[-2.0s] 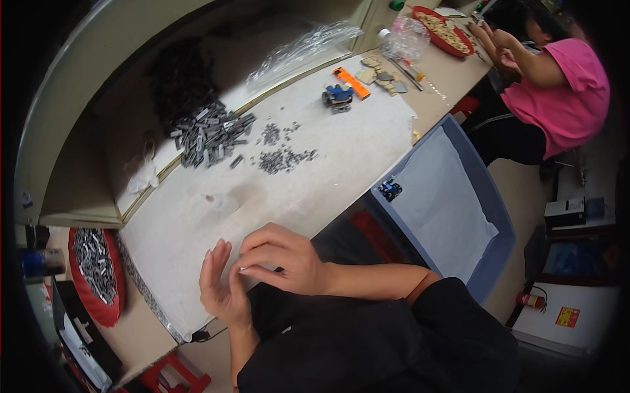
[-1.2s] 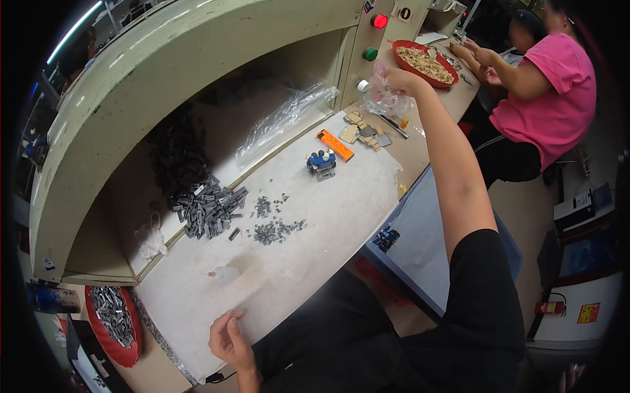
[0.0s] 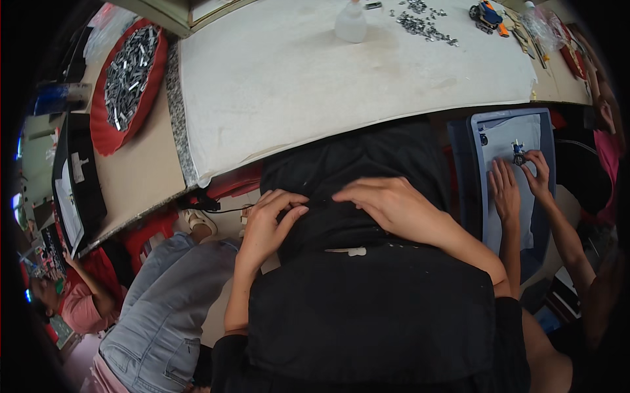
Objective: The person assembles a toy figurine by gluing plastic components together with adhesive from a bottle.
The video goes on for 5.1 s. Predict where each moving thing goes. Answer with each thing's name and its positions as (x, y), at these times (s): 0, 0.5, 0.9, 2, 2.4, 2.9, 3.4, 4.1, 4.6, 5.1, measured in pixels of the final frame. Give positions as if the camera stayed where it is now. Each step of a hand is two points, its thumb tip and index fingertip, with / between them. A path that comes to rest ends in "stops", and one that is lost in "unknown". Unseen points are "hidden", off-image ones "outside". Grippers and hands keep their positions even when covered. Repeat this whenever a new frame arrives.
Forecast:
folded white tissue: hidden hidden hidden hidden (364, 171) (382, 151) (399, 142) (424, 197) (436, 207) (438, 194)
crumpled white tissue: hidden hidden hidden hidden (355, 185) (321, 155) (362, 196) hidden hidden hidden
left hand: (306, 211)/(303, 202) (326, 204)/(319, 199) (318, 177)/(312, 181) (315, 185)/(315, 181) (318, 185)/(309, 170) (297, 171)/(300, 166) (342, 196)/(346, 188) (363, 226)/(369, 205) (399, 207)/(411, 198) (351, 209)/(353, 199)
right hand: (356, 205)/(342, 196) (416, 195)/(417, 190) (367, 249)/(364, 229) (339, 190)/(336, 178) (368, 173)/(363, 151) (394, 134)/(383, 131) (414, 128)/(411, 128) (406, 211)/(414, 190) (422, 219)/(429, 209) (428, 200)/(431, 192)

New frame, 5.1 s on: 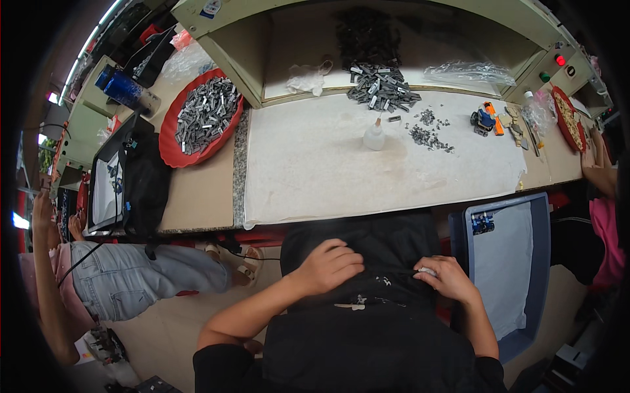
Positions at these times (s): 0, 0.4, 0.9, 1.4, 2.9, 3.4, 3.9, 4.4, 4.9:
folded white tissue: (426, 272) (385, 207) (339, 153) (339, 153) (339, 153) (339, 153) (339, 153) (339, 153) (321, 127)
left hand: (353, 273)/(357, 266) (388, 219)/(383, 194) (327, 108)/(326, 97) (320, 77)/(328, 60) (125, 21)/(132, 8) outside/(446, 389) outside (308, 298)/(361, 274) (317, 163)/(320, 138)
right hand: (417, 276)/(420, 270) (389, 209)/(387, 199) (405, 152)/(404, 147) (396, 161)/(394, 157) (400, 160)/(397, 149) (419, 148)/(421, 134) (415, 150)/(414, 139) (400, 157)/(405, 140) (373, 155)/(379, 134)

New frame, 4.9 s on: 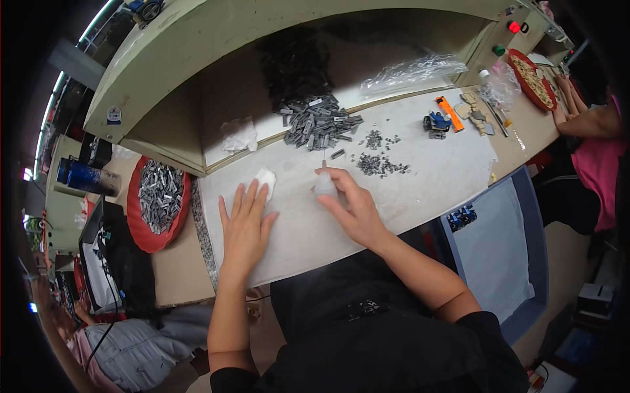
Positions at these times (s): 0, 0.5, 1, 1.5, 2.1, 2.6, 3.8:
translucent glue bottle: (325, 185) (330, 187) (324, 232) (333, 252) (341, 272) (343, 272) (348, 298)
orange lighter: (450, 114) (450, 114) (450, 114) (451, 103) (399, 236) (403, 244) (373, 267)
left hand: (272, 218)/(267, 191) (308, 214)/(301, 184) (328, 230)/(326, 206) (350, 256)/(347, 230) (359, 276)/(350, 248) (359, 276)/(351, 250) (358, 304)/(362, 278)
right hand: (321, 200)/(322, 174) (325, 200)/(323, 174) (464, 116)/(463, 108) (455, 111)/(456, 98) (366, 246)/(361, 239) (367, 251)/(366, 245) (378, 256)/(363, 272)

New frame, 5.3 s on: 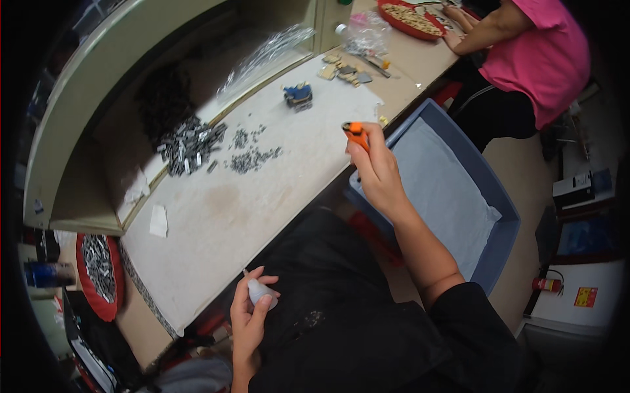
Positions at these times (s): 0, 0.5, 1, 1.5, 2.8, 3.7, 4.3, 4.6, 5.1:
translucent glue bottle: (260, 292) (255, 245) (319, 156) (375, 71) (358, 73) (261, 185) (238, 175) (260, 123) (271, 123)
orange lighter: (357, 137) (324, 94) (337, 99) stops
blue wheelchair figurine: (298, 95) (298, 95) (298, 95) (284, 101) hidden (174, 220) stops
bunch of tan and gray plastic plates: (344, 71) (344, 71) (344, 71) (344, 71) (341, 77) (241, 204) (219, 197) (230, 191) (228, 183)
pile of tiny gray plastic parts: (250, 153) (250, 153) (250, 153) (250, 153) (250, 153) (250, 153) (250, 153) (231, 133) (240, 121)
left hand: (268, 296)/(259, 269) (265, 251)/(252, 225) (306, 161)/(290, 132) (282, 113)/(272, 100) (333, 89)/(336, 71) (238, 217)/(233, 195) (225, 200)/(211, 182) (231, 203)/(225, 181) (238, 233)/(212, 196)
right hand: (352, 146)/(347, 138) (331, 111)/(330, 94) (319, 175)/(314, 145) (367, 75)/(369, 70) (354, 84)/(353, 68) (254, 205)/(240, 187) (229, 190)/(212, 171) (241, 139)/(236, 129) (253, 142)/(250, 133)

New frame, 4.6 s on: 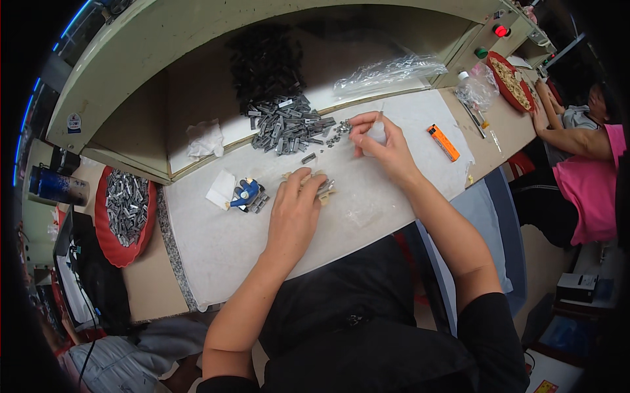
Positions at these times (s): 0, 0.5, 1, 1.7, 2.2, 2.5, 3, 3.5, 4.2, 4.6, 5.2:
translucent glue bottle: (375, 135) (390, 142) (373, 209) (393, 175) (347, 201) (350, 201) (316, 225) (345, 238) (367, 224) (365, 222) (361, 220)
blue wheelchair figurine: (247, 195) (247, 195) (247, 195) (247, 195) (251, 194) (272, 213) (272, 223) (302, 232) (316, 220) (304, 224) (282, 230)
bunch of tan and gray plastic plates: (320, 189) (322, 180) (326, 179) (330, 178) (345, 164) stops
pile of tiny gray plastic parts: (341, 131) (355, 123) (371, 129) stops
left hand: (314, 199)/(318, 176) (312, 231)/(303, 188) (311, 203)/(312, 188) (319, 205)/(316, 181) (257, 204)/(233, 181) (272, 221)/(252, 193) (293, 248)/(248, 202) (314, 259)/(269, 206) (328, 251)/(288, 199) (321, 250)/(281, 203) (304, 249)/(254, 216)
right hand: (351, 142)/(347, 128) (366, 152)/(365, 141) (361, 209)/(354, 187) (372, 181)/(369, 169) (331, 213)/(323, 191) (334, 210)/(329, 176) (294, 240)/(287, 205) (322, 248)/(317, 219) (342, 234)/(338, 205) (346, 238)/(354, 200) (360, 231)/(355, 200)

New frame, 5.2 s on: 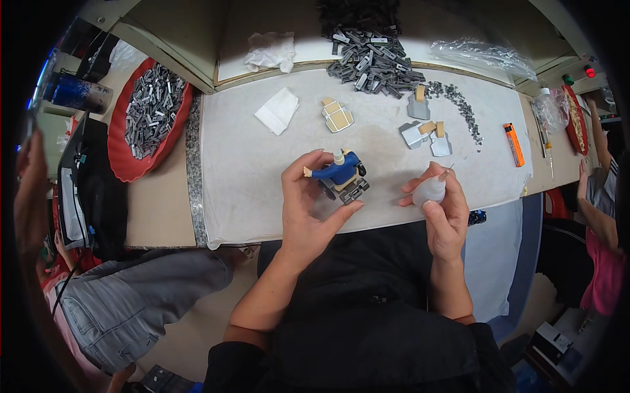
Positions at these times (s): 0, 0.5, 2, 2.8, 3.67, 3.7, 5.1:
translucent glue bottle: (430, 192) (467, 190) hidden (429, 211) (428, 213) (428, 213) hidden
left hand: (357, 204)/(313, 150) (352, 202)/(309, 164) unknown
right hand: (426, 203)/(429, 168) (469, 200)/(471, 179) unknown

